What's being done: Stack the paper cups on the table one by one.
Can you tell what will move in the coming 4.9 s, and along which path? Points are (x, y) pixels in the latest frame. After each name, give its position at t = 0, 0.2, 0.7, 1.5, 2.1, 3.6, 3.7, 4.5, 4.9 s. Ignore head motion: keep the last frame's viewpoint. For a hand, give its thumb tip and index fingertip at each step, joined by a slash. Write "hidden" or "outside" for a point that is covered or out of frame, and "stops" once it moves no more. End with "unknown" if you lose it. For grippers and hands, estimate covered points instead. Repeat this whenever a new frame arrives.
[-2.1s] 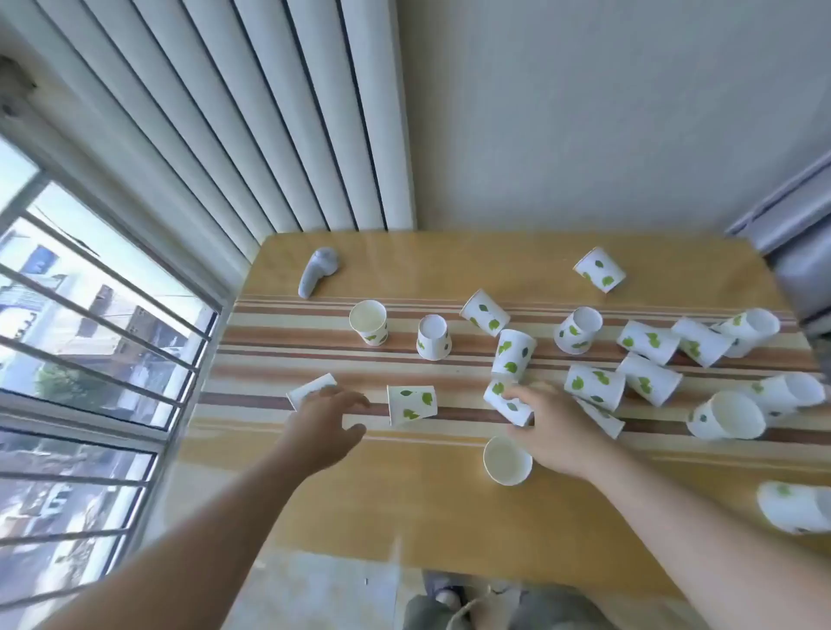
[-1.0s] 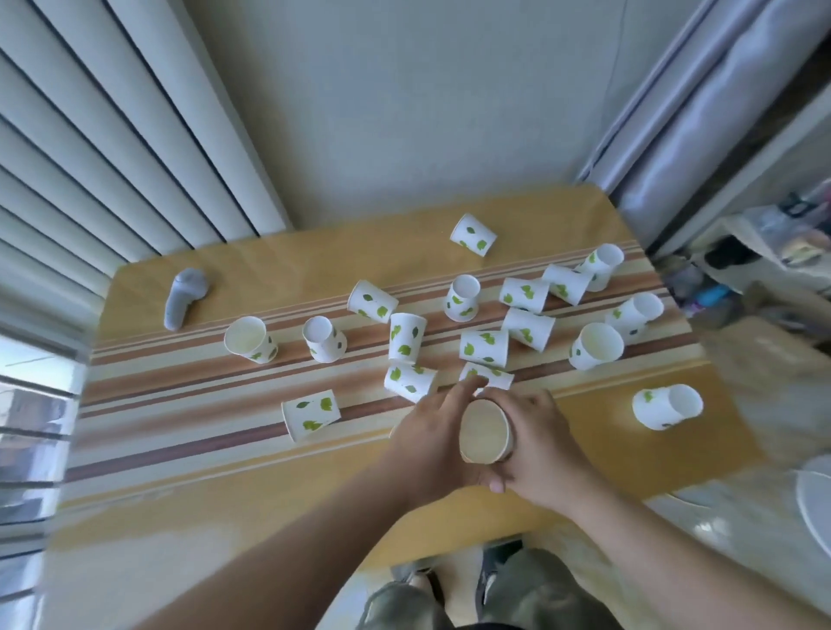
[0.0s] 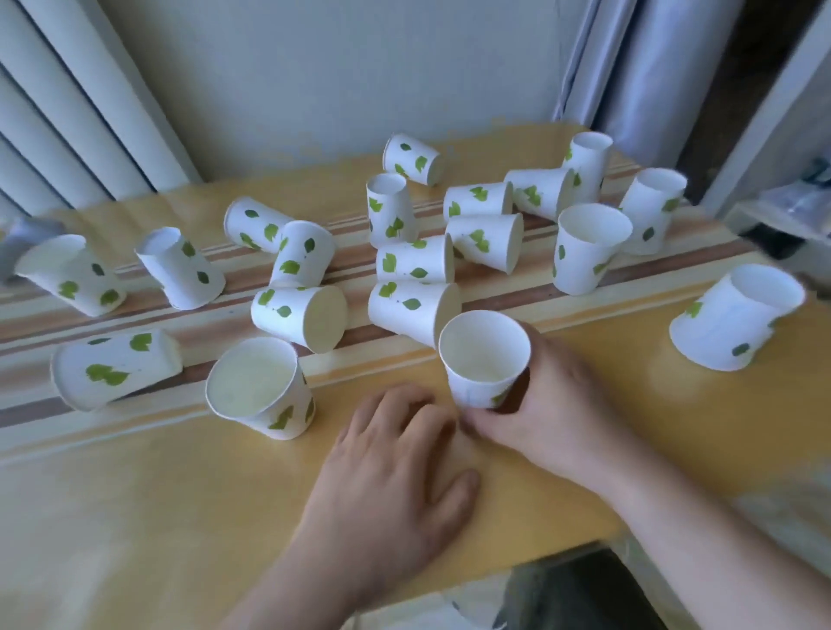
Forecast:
white paper cup with green leaves: (484, 362) (483, 363) (487, 380) (376, 415) (333, 392) (356, 359) (349, 362) (352, 363) (345, 367)
white paper cup with green leaves: (262, 388) (262, 388) (262, 388) (253, 309) (318, 355) hidden hidden hidden hidden
white paper cup with green leaves: (114, 368) (114, 368) (114, 368) (114, 368) (114, 368) (337, 316) (326, 317) hidden hidden
white paper cup with green leaves: (300, 317) (300, 317) (300, 317) (300, 317) (300, 317) (300, 317) (300, 315) (295, 288) (334, 323)
left hand: (471, 483)/(449, 437) (463, 466)/(442, 431) (384, 507)/(392, 523) (313, 353)/(237, 261) (126, 358)/(95, 295) (261, 333)/(269, 279) (294, 355)/(301, 279) (333, 334)/(278, 246) (385, 396)/(330, 313)
right hand: (460, 421)/(477, 337) (458, 422)/(477, 335) (527, 476)/(568, 338) (354, 477)/(398, 307) (318, 434)/(324, 361) (347, 397)/(352, 328) (340, 401)/(349, 327) stops

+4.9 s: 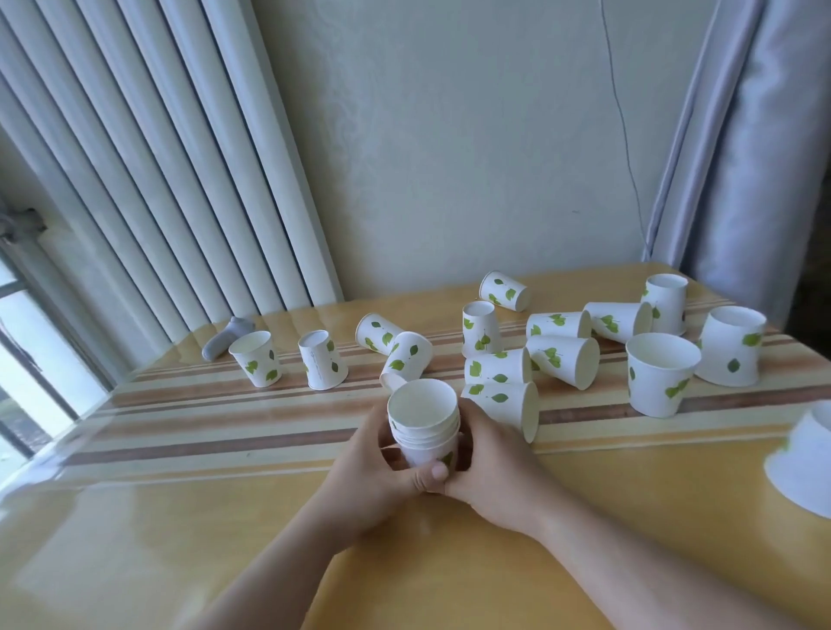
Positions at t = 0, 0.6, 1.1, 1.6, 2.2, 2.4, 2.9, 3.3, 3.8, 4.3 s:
white paper cup with green leaves: (427, 446) (368, 414) (373, 422) (374, 414) (374, 414) (377, 416) (385, 415) (461, 384) stops
white paper cup with green leaves: (423, 409) (376, 390) hidden hidden hidden hidden hidden hidden hidden hidden
white paper cup with green leaves: (504, 407) (505, 410) (435, 387) (408, 383) (409, 384) hidden hidden hidden hidden hidden
white paper cup with green leaves: (497, 368) (497, 368) (497, 369) (497, 370) (460, 362) (441, 369) (396, 372) (457, 351) (457, 351) hidden
white paper cup with green leaves: (406, 360) (406, 360) (406, 360) (406, 360) (406, 360) (406, 360) (406, 360) (406, 360) (406, 355) (441, 321)
left hand: (455, 470)/(421, 401) (390, 432)/(370, 398) (387, 453)/(376, 391) (390, 443)/(377, 397) (394, 440)/(380, 391) (395, 443)/(383, 389) (397, 443)/(383, 426) (389, 426)/(385, 417) (428, 364)/(378, 331) (466, 345)/(440, 294)
right hand: (418, 472)/(432, 415) (502, 451)/(514, 386) (414, 392)/(437, 337) (483, 380)/(495, 327) (452, 377)/(461, 342) (436, 380)/(455, 328) (369, 445)/(383, 389) (443, 404)/(458, 363) (451, 404)/(463, 363) (451, 402)/(458, 358)

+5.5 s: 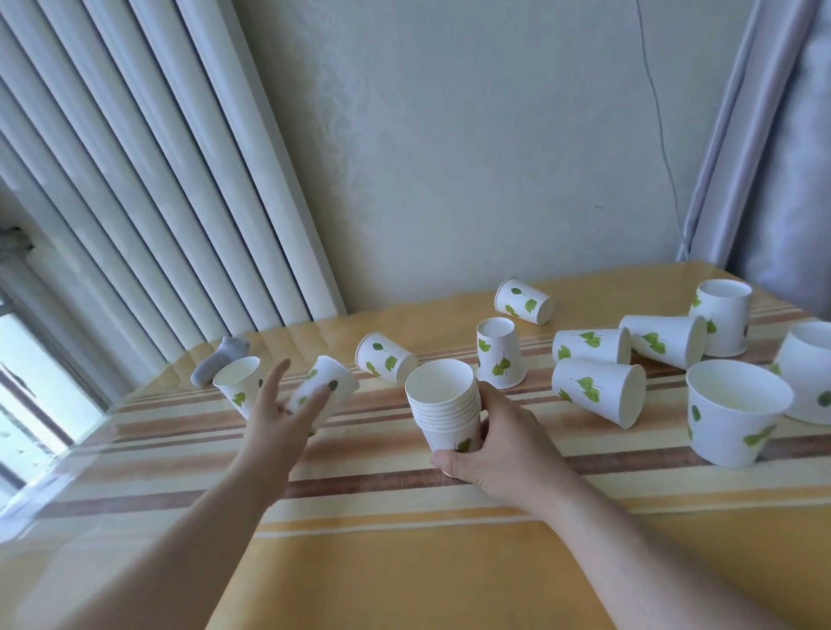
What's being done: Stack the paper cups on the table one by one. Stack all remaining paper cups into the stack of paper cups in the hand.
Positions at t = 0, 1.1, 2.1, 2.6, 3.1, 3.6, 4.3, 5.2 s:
white paper cup with green leaves: (452, 433) (455, 435) (450, 436) (452, 434) (448, 428) (449, 427) (453, 432) (377, 411)
white paper cup with green leaves: (322, 391) (420, 369) (442, 382) hidden hidden hidden hidden hidden
white paper cup with green leaves: (241, 386) (241, 386) (323, 356) (409, 355) (435, 376) (436, 377) hidden hidden
white paper cup with green leaves: (386, 359) (386, 359) (386, 359) (386, 359) (386, 359) (390, 349) (431, 372) (385, 368)
left hand: (328, 386)/(292, 352) (448, 403)/(404, 316) (304, 343)/(276, 339) (413, 376)/(397, 316) (362, 335)/(359, 332) (383, 340)/(387, 345) (452, 410)/(380, 320) (398, 431)/(378, 386)
right hand: (436, 461)/(450, 408) (436, 463)/(445, 403) (432, 462)/(447, 410) (434, 459)/(443, 403) (435, 460)/(446, 406) (435, 457)/(447, 403) (432, 460)/(446, 401) (474, 348)/(480, 305)

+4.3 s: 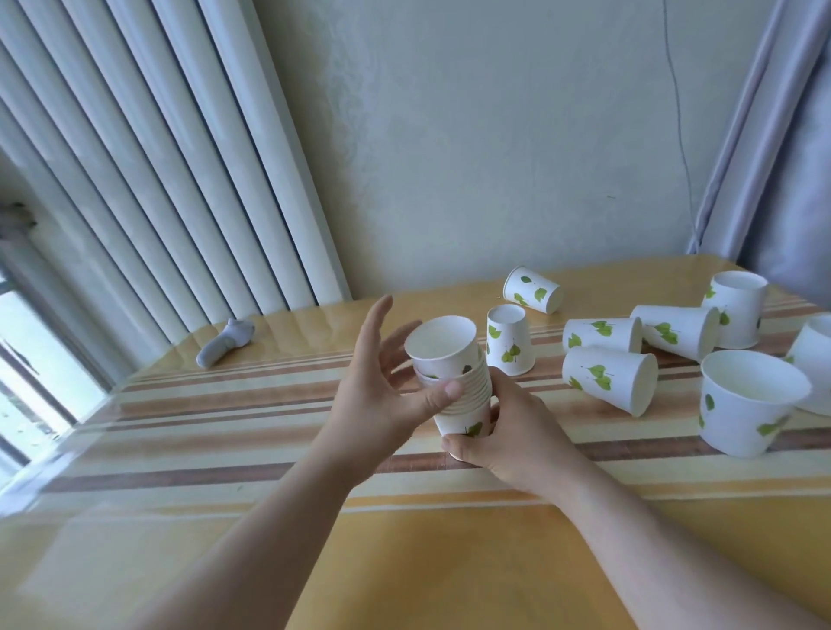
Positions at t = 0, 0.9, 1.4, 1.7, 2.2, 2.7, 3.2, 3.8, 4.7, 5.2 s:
white paper cup with green leaves: (464, 416) (387, 393) (387, 388) (388, 393) (395, 394) (389, 395) (393, 387) (390, 384) (408, 403) (413, 402)
white paper cup with green leaves: (445, 353) (393, 351) (404, 349) (409, 356) (422, 359) hidden hidden hidden hidden hidden
white paper cup with green leaves: (509, 339) (497, 342) (498, 347) (482, 387) (513, 321) (456, 334) (436, 340) (429, 337) hidden hidden
white paper cup with green leaves: (532, 290) (532, 290) (532, 290) (532, 290) (532, 290) (532, 290) (525, 287) (479, 327) (474, 355) (473, 359)
left hand: (466, 391)/(393, 302) (408, 413)/(389, 369) (408, 409)/(385, 361) (411, 416)/(388, 360) (412, 417)/(390, 361) (414, 413)/(389, 363) (417, 407)/(390, 355) (417, 406)/(391, 361) (432, 430)/(412, 365) (436, 431)/(419, 372)
right hand: (442, 443)/(456, 385) (485, 333)/(492, 290) (498, 364)/(499, 338) (468, 415)/(484, 354) (478, 328)/(500, 306) (454, 375)/(467, 310) (512, 290)/(528, 259) (448, 336)/(475, 318) (467, 383)/(505, 331) (605, 414)/(617, 355)

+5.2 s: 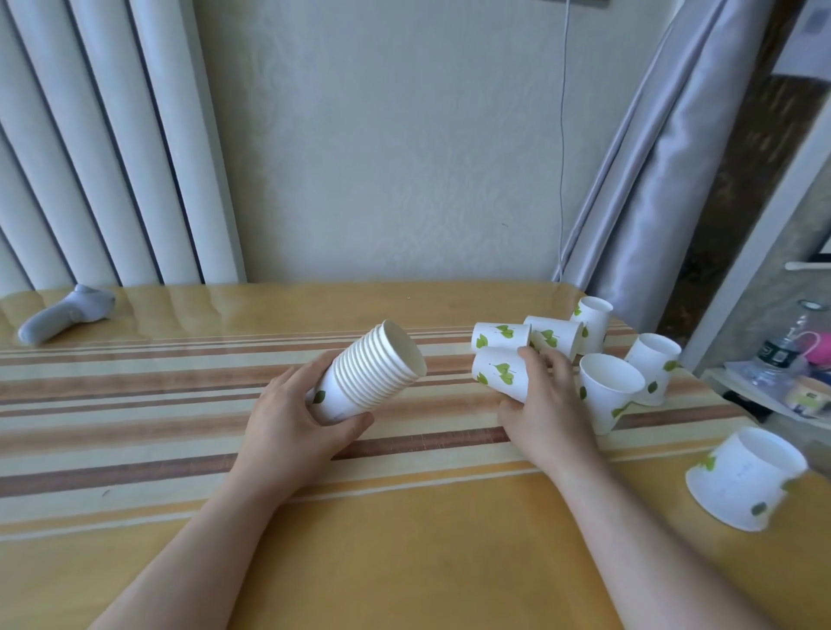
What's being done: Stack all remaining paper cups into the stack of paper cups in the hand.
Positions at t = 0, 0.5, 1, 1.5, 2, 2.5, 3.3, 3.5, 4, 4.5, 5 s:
white paper cup with green leaves: (344, 390) (350, 397) (352, 398) (365, 392) (360, 392) (360, 392) (391, 412) (447, 447) (424, 426) stops
white paper cup with green leaves: (400, 351) (413, 363) hidden hidden hidden hidden hidden hidden hidden hidden hidden
white paper cup with green leaves: (504, 373) (495, 346) (450, 359) (402, 324) (376, 325) (375, 326) hidden hidden hidden hidden hidden
white paper cup with green leaves: (500, 336) (500, 336) (500, 336) (500, 336) (491, 345) (487, 342) (429, 337) (484, 371) (462, 352) (465, 357) hidden
white paper cup with green leaves: (606, 391) (606, 391) (606, 391) (606, 391) (606, 391) (606, 391) (606, 391) (606, 391) (594, 400) (554, 316) (500, 340)
left hand: (366, 419)/(352, 360) (373, 423)/(358, 355) (354, 432)/(363, 368) (383, 428)/(360, 389) (379, 424)/(357, 389) (379, 428)/(357, 386) (403, 453)/(389, 406) (452, 502)/(441, 449) (438, 470)/(422, 425) (437, 472)/(427, 420) (434, 475)/(426, 411)
right hand: (507, 404)/(520, 355) (489, 367)/(523, 342) (449, 371)/(490, 313) (446, 359)/(460, 323) (507, 368)/(490, 332) (484, 361)/(502, 317) (457, 340)/(474, 283) (578, 357)/(584, 313) (564, 408)/(609, 363) (552, 306)/(543, 290) (468, 365)/(503, 305)

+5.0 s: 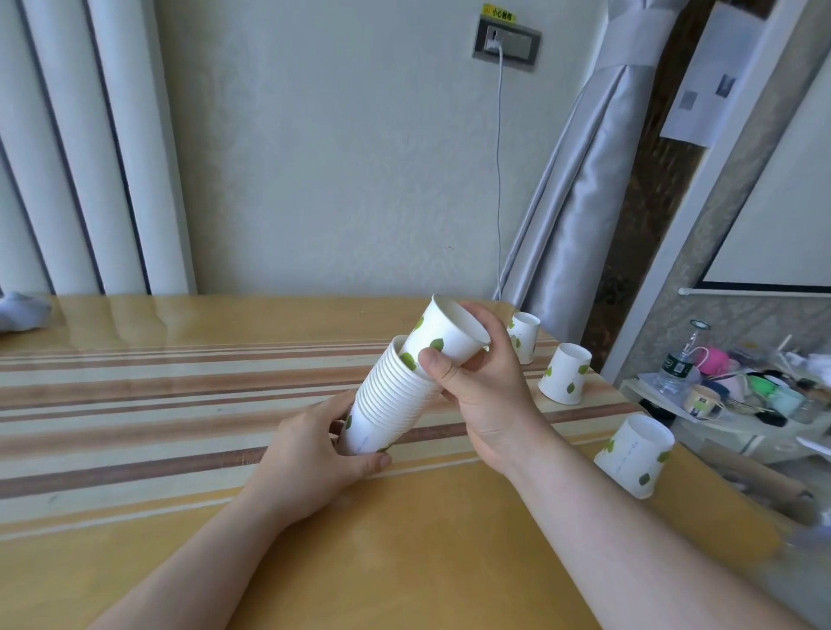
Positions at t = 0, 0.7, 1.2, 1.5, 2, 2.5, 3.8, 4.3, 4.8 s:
white paper cup with green leaves: (373, 421) (337, 418) (430, 365) (439, 377) (429, 370) (434, 374) (454, 384) (440, 371) (443, 375)
white paper cup with green leaves: (441, 339) (350, 348) (456, 309) (474, 318) (448, 304) (460, 310) hidden hidden hidden
white paper cup with green leaves: (493, 347) (493, 347) (493, 347) (493, 347) (484, 348) (486, 355) (502, 339) (470, 313) (482, 322)
white paper cup with green leaves: (565, 373) (565, 373) (565, 373) (565, 373) (565, 373) (565, 373) (559, 375) (501, 376) (537, 281)
left hand: (386, 463)/(379, 407) (362, 467)/(346, 430) (452, 403)/(434, 382) (457, 409)/(439, 380) (447, 396)/(431, 368) (451, 403)/(437, 374) (460, 417)/(458, 372) (455, 400)/(440, 360) (457, 404)/(444, 361)
right hand: (415, 362)/(445, 313) (461, 440)/(459, 412) (473, 424)/(469, 426) (477, 429)/(472, 418) (493, 374)/(501, 340) (488, 372)/(501, 349) (554, 378)/(548, 341) (488, 396)/(510, 350) (520, 289)/(540, 268)

